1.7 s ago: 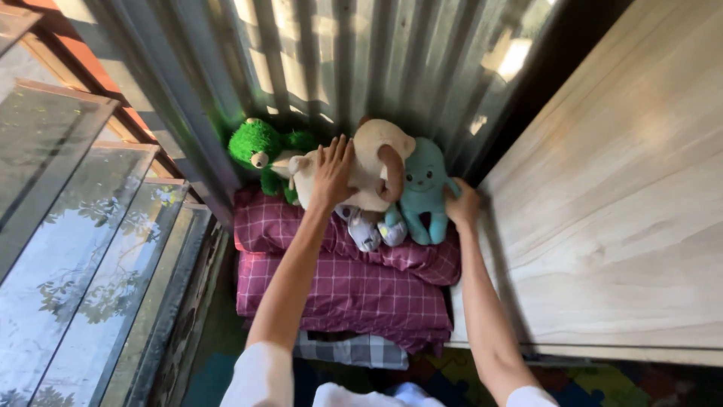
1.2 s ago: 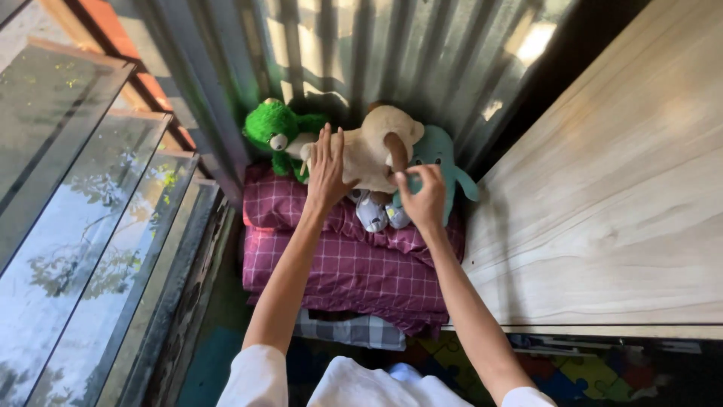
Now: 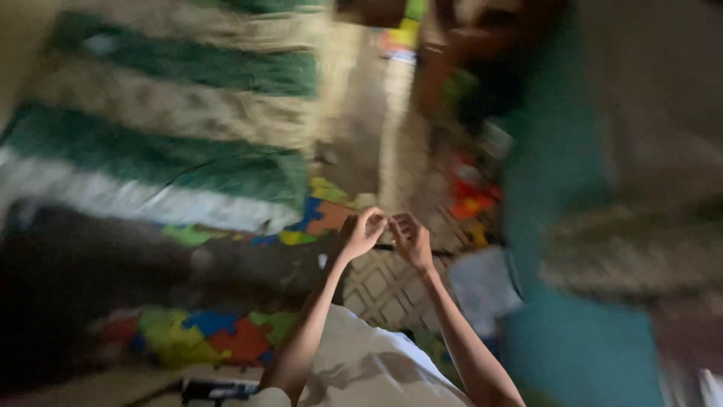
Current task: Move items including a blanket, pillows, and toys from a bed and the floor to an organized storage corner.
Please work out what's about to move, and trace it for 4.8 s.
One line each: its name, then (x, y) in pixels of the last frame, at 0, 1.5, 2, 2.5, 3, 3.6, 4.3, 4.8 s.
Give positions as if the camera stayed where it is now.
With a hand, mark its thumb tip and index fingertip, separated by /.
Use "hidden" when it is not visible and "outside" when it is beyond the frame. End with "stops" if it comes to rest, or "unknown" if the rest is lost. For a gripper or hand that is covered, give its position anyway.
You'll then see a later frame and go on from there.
baby bottle with blue top and handles: (99, 44) (99, 44) (99, 44) (99, 44) (110, 47) (122, 58) (112, 18) outside
round black container: hidden (108, 27) (108, 27) (108, 27) (108, 27) (104, 43) (103, 37) outside
left hand: (384, 222)/(383, 214) (13, 4)/(16, 9) outside outside (100, 29)/(98, 27) (108, 48)/(109, 48) (107, 40)/(106, 42) outside
right hand: (391, 221)/(390, 220) (33, 2)/(40, 8) outside outside (102, 55)/(122, 52) (117, 59)/(135, 65) (110, 20)/(128, 29) outside

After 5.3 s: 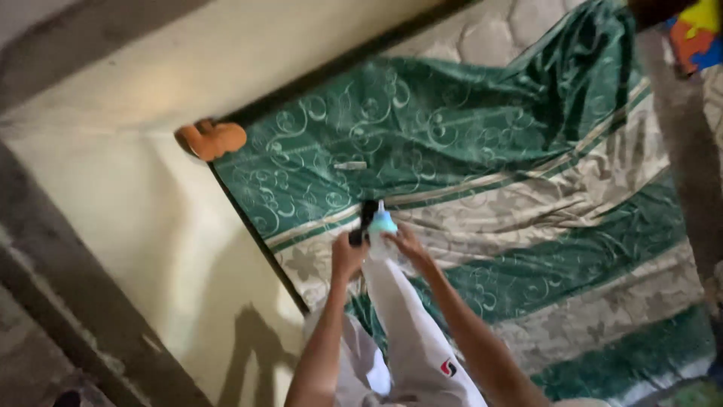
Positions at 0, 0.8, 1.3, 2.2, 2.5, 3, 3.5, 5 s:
baby bottle with blue top and handles: (382, 232) (295, 204) (271, 201) (381, 139) (595, 145) outside outside outside
round black container: (356, 237) (274, 209) (252, 216) (338, 136) (539, 134) outside outside hidden
small orange and white plush toy: (211, 139) (211, 139) (224, 136) (441, 167) (616, 204) outside outside outside
small clear bottle: (350, 165) hidden hidden (454, 263) (539, 291) (697, 342) outside outside
left hand: (367, 240)/(357, 238) (287, 212)/(276, 210) (263, 211)/(259, 216) (361, 141)/(336, 132) (565, 145)/(539, 128) outside outside outside
right hand: (384, 235)/(388, 228) (353, 173)/(355, 167) (240, 150)/(238, 127) (439, 200)/(456, 192) (583, 249)/(636, 226) outside outside outside

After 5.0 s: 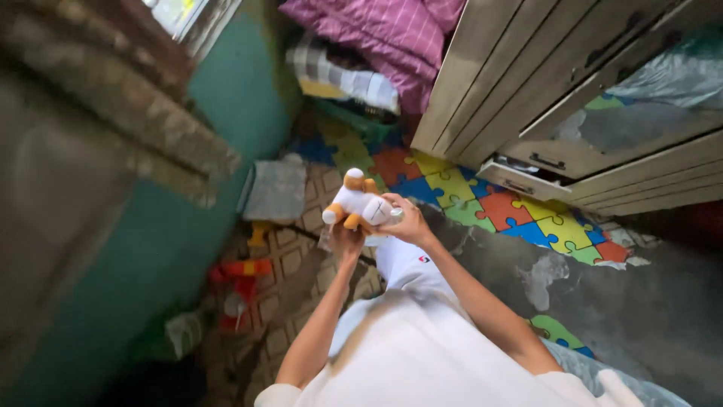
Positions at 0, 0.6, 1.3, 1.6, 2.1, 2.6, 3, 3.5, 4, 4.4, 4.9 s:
baby bottle with blue top and handles: (329, 239) (355, 74) outside outside outside outside (288, 13) (324, 136) (495, 229) (610, 270) outside
round black container: hidden (331, 77) (269, 6) outside outside outside (273, 36) (335, 172) (521, 232) (634, 268) outside
small orange and white plush toy: (358, 205) (362, 23) outside outside outside outside outside hidden hidden hidden hidden
small clear bottle: (395, 213) (404, 25) outside outside outside outside outside (316, 106) (472, 201) (558, 267) (722, 371)
left hand: (360, 215)/(349, 210) (339, 72)/(332, 75) outside/(272, 4) outside outside outside (272, 22)/(278, 32) (329, 157)/(325, 171) (508, 232)/(521, 242) (625, 272)/(634, 280) outside
right hand: (376, 227)/(380, 194) (379, 34)/(382, 14) outside outside outside outside (286, 3)/(283, 8) (312, 121)/(313, 131) (485, 217)/(487, 223) (571, 278)/(565, 275) outside

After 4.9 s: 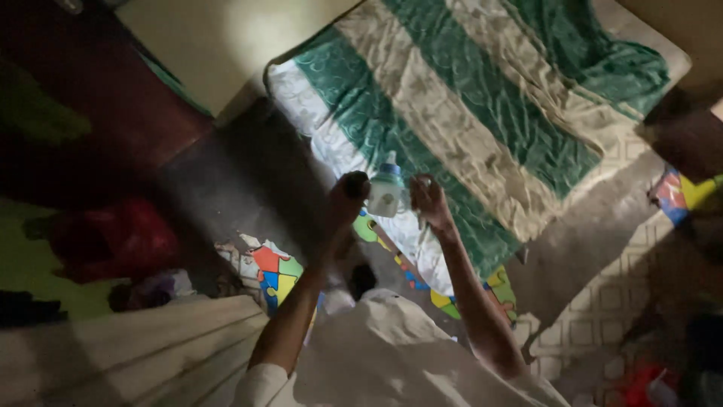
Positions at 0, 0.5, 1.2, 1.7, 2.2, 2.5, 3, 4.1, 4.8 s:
baby bottle with blue top and handles: (386, 191) (262, 36) outside outside outside stops
round black container: (355, 184) (254, 50) outside outside outside outside outside outside outside
small clear bottle: (391, 189) (293, 33) hidden hidden outside outside outside outside outside
left hand: (369, 184)/(365, 181) (278, 68)/(274, 63) outside outside outside outside outside outside outside
right hand: (422, 190)/(418, 178) (305, 72)/(314, 66) outside outside outside outside outside outside outside

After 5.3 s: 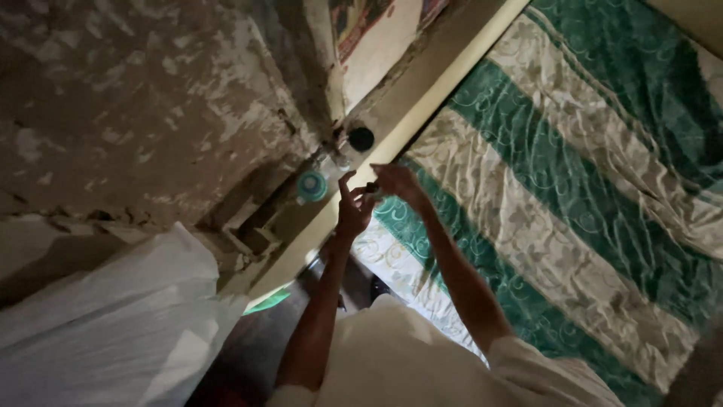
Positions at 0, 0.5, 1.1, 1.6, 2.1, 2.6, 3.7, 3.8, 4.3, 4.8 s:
tiny dark-capped bottle: (372, 189) (400, 194) (401, 193) (381, 117) (377, 115) (368, 117) hidden hidden hidden hidden
left hand: (374, 194)/(356, 172) (403, 203)/(388, 167) (405, 197)/(399, 170) (381, 223)/(370, 211) (377, 227)/(369, 220) (373, 241)/(363, 235) (466, 379)/(461, 372) (475, 393)/(470, 387) outside outside
right hand: (379, 174)/(375, 166) (406, 188)/(406, 179) (407, 194)/(403, 187) (378, 118)/(380, 114) (371, 119)/(375, 115) (396, 150)/(412, 137) outside outside outside outside

